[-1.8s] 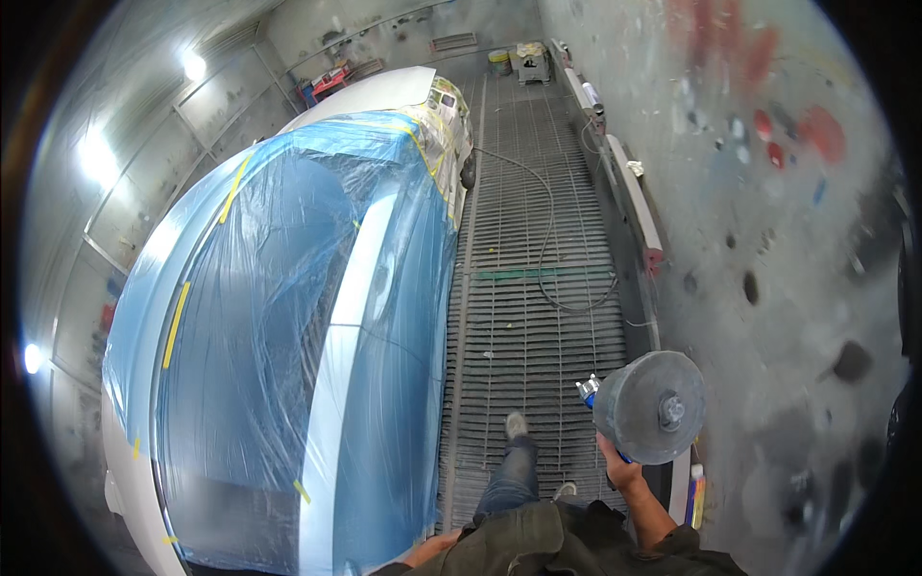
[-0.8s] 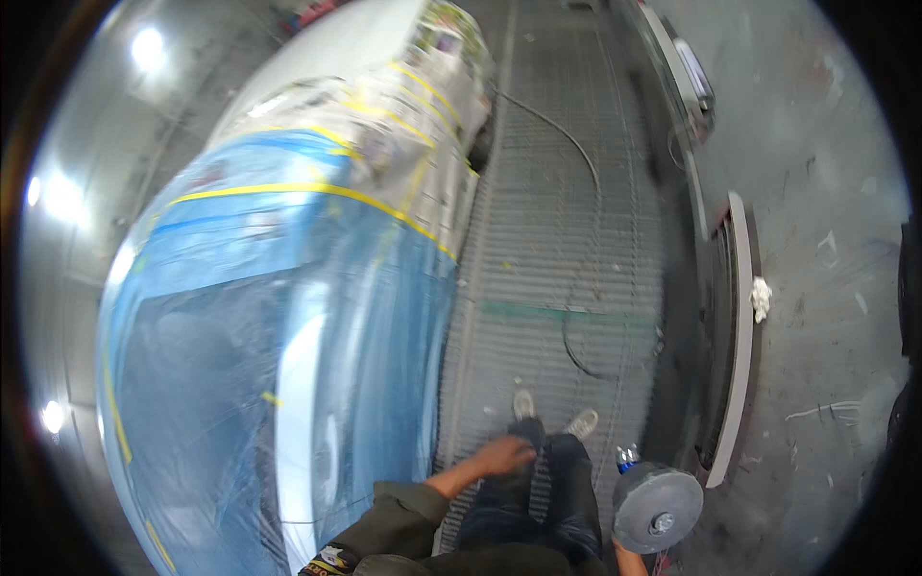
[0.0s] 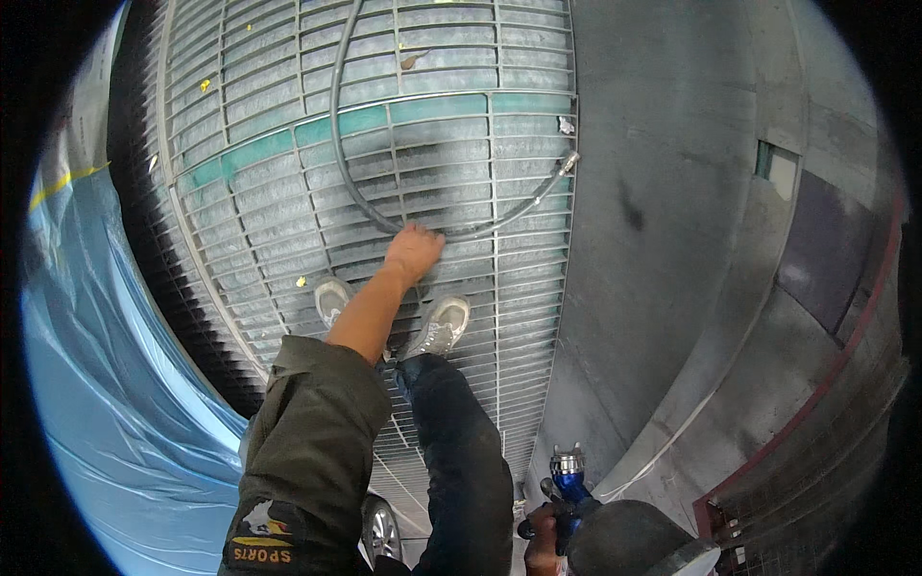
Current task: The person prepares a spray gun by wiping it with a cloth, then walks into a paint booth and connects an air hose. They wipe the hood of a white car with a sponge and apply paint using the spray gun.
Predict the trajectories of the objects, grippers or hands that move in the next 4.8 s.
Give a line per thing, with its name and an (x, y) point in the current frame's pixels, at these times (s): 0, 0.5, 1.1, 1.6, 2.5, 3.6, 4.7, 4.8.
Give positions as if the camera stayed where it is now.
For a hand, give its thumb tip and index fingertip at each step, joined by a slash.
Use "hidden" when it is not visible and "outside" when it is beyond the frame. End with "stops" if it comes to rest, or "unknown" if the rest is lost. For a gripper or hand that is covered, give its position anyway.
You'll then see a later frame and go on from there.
blue spray gun with gray cup: (598, 526) (611, 522) (639, 561) hidden hidden hidden hidden hidden
gray air hose: (392, 228) (383, 226) (248, 234) hidden hidden hidden hidden hidden
left hand: (425, 257)/(432, 245) (411, 254)/(418, 241) (476, 237)/(431, 238) unknown
right hand: (528, 516)/(532, 510) (538, 509)/(541, 506) (540, 552)/(542, 552) unknown

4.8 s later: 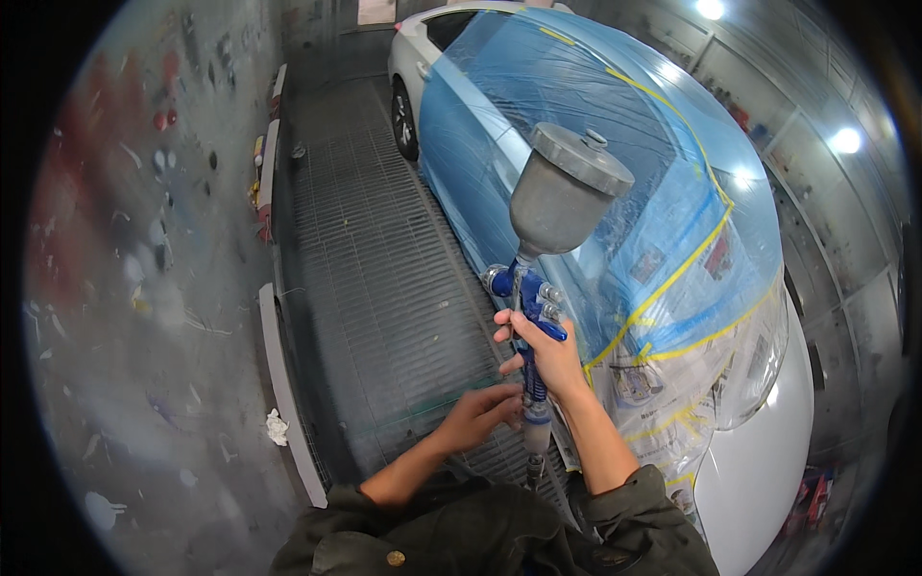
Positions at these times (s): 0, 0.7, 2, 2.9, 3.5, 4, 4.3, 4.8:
blue spray gun with gray cup: (543, 245) (514, 249) (540, 262) (547, 294) (714, 424) (758, 561) outside hidden
gray air hose: (478, 472) (527, 477) (532, 487) (606, 537) (662, 562) (624, 564) (604, 561) (609, 564)
left hand: (514, 401)/(529, 393) (514, 403)/(523, 406) (495, 390)/(502, 392) (468, 289)/(450, 315) (635, 421)/(623, 441) (570, 536)/(579, 538) (546, 531)/(548, 539) (545, 510)/(544, 506)
right hand: (515, 312)/(504, 308) (492, 317)/(490, 327) (515, 327)/(512, 332) (533, 410)/(550, 344) (683, 496)/(689, 455) (732, 556)/(739, 546) outside unknown

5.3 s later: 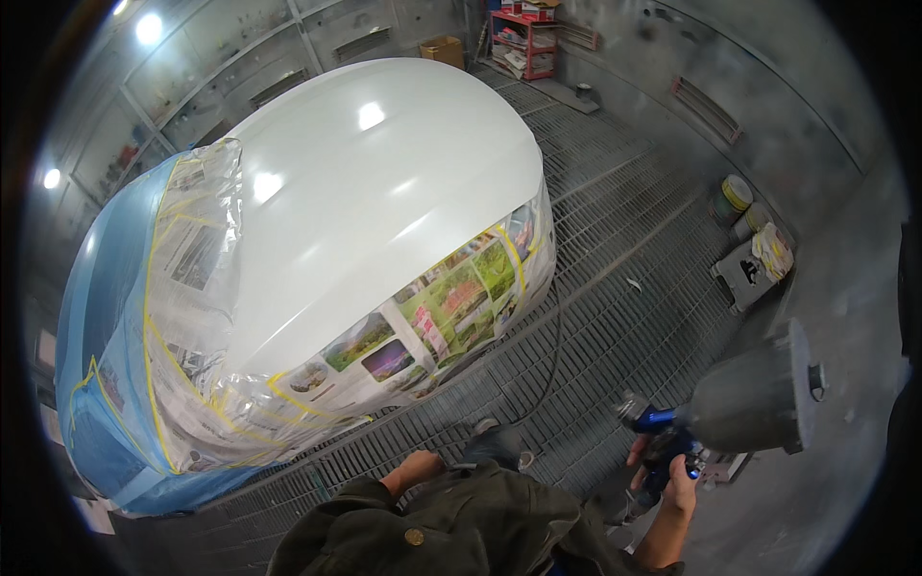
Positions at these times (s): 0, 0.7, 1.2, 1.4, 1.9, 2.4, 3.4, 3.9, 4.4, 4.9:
blue spray gun with gray cup: (709, 415) (713, 196) (674, 102) (688, 85) (659, 53) (616, 26) (547, 5) (542, 1) (559, 8) (560, 6)
gray air hose: (461, 467) (571, 304) (628, 200) (657, 186) (613, 127) (602, 111) (577, 59) (544, 5) stops
left hand: (439, 470)/(437, 471) (533, 356)/(529, 360) (594, 283)/(589, 290) (619, 264)/(614, 272) (649, 243)/(645, 251) (635, 185)/(632, 192) (574, 108)/(573, 113) (500, 57)/(497, 61) outside (542, 9)/(540, 9)
right hand: (681, 461)/(654, 425) (707, 217)/(689, 219) (694, 119)/(677, 116) (699, 99)/(688, 99) (667, 64)/(653, 67) (625, 39)/(615, 39) (566, 8)/(556, 9) (542, 4)/(538, 4) (549, 10)/(546, 10) (549, 6)/(548, 8)

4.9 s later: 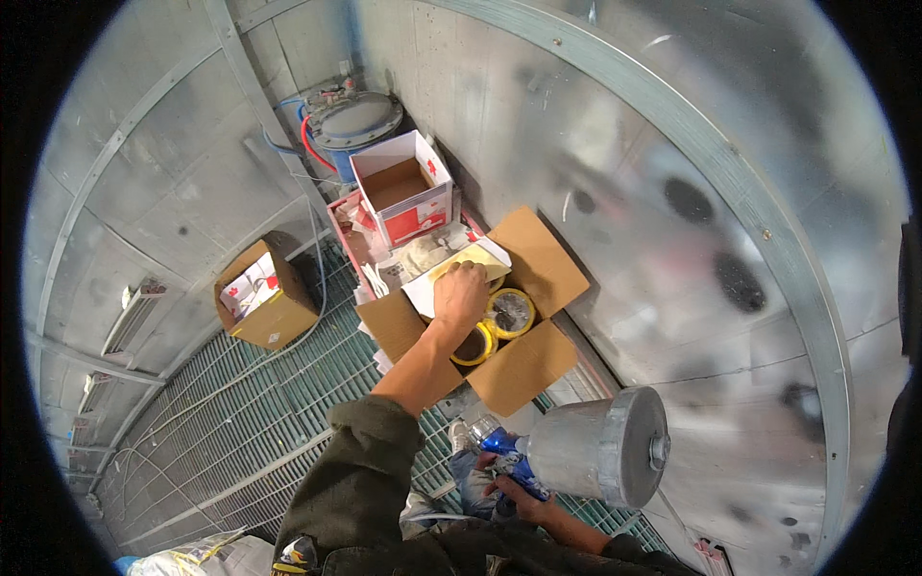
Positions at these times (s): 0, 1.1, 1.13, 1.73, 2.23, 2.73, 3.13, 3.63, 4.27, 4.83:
blue spray gun with gray cup: (559, 454) outside outside hidden hidden hidden (121, 539) hidden hidden hidden
gray air hose: (435, 517) outside outside outside outside outside outside (135, 546) (128, 550) hidden
folded yellow wiping cloth: (473, 264) outside outside outside outside outside outside outside outside outside
left hand: (483, 284)/(476, 279) outside outside outside outside outside outside outside outside (150, 573)/outside
right hand: (499, 481)/(493, 446) outside outside outside outside outside (142, 557)/(144, 557) (91, 495)/(95, 494) unknown

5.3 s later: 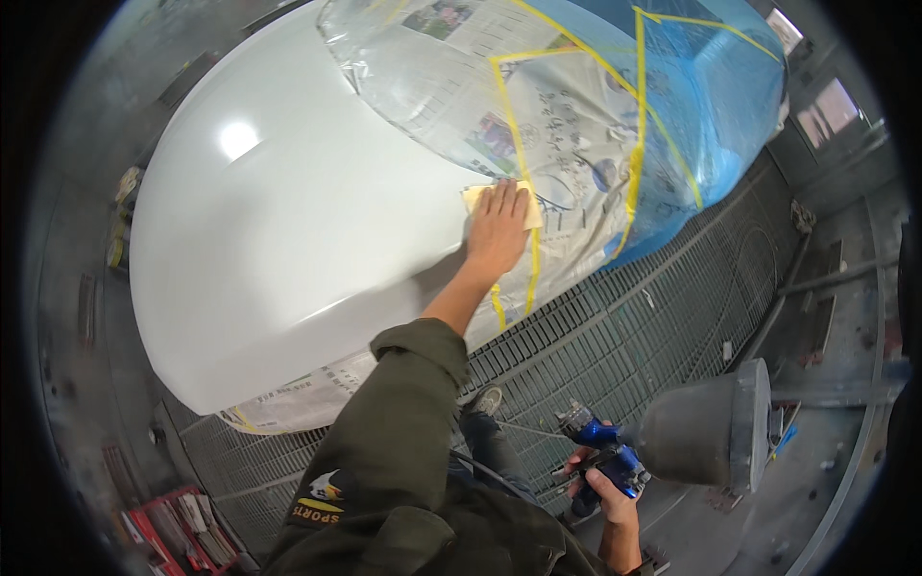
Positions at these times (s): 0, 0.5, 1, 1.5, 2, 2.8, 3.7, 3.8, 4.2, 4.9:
blue spray gun with gray cup: (651, 439) (609, 391) (645, 390) (541, 351) (317, 329) (288, 293) (479, 272) (475, 265) (376, 254) (492, 215)
gray air hose: (483, 468) (465, 437) (506, 435) (342, 428) hidden hidden hidden hidden hidden hidden
folded yellow wiping cloth: (501, 206) (288, 314) (496, 202) (263, 316) (188, 373) (174, 387) (443, 186) (424, 193) (173, 253) (333, 94)
left hand: (523, 234)/(523, 195) (320, 314)/(301, 286) (516, 225)/(511, 190) (290, 318)/(266, 293) (197, 365)/(184, 366) (172, 372)/(170, 377) (449, 216)/(461, 187) (430, 218)/(443, 193) (185, 253)/(180, 237) (349, 99)/(347, 83)
right hand: (588, 472)/(603, 421) (562, 436)/(555, 400) (584, 435)/(593, 384) (479, 417)/(495, 356) (318, 403)/(333, 388) (299, 379)/(313, 371) (425, 339)/(432, 335) (416, 338)/(447, 306) (331, 330)/(364, 289) (429, 270)/(435, 269)

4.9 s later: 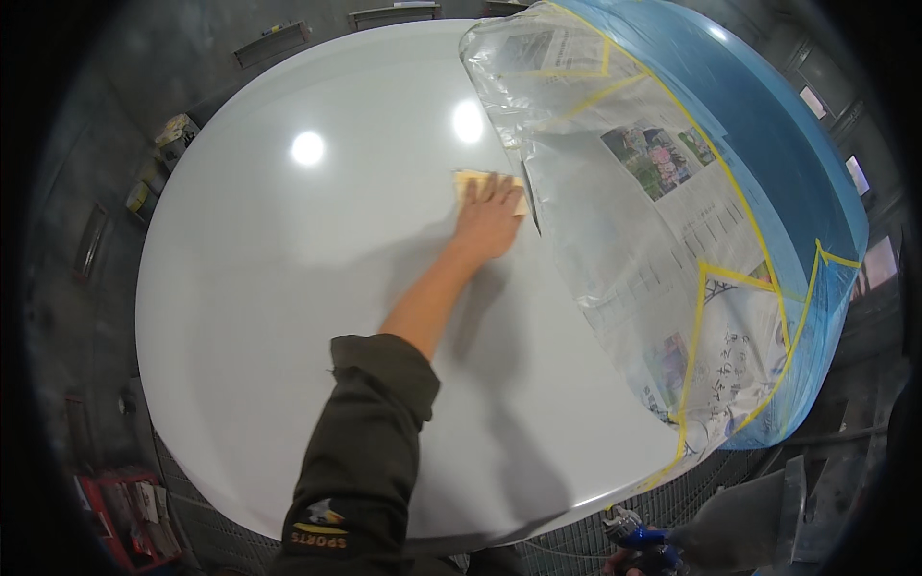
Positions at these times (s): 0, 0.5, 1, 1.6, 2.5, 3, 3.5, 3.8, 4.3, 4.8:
blue spray gun with gray cup: (699, 536) (693, 520) (655, 565) (711, 553) outside outside outside outside outside outside
folded yellow wiping cloth: (490, 193) (344, 160) (169, 283) (442, 149) (143, 355) (387, 496) (214, 452) (453, 456) (587, 441) (343, 484)
left hand: (512, 213)/(511, 185) (367, 165)/(361, 146) (176, 273)/(169, 265) (435, 165)/(435, 151) (156, 349)/(152, 331) (377, 522)/(405, 508) (228, 474)/(230, 448) (448, 485)/(477, 470) (564, 462)/(590, 459) (329, 498)/(357, 499)
right hand: (629, 563)/(626, 553) (617, 570)/(613, 556) outside/(559, 569) (627, 575)/(622, 565) outside outside outside outside outside outside

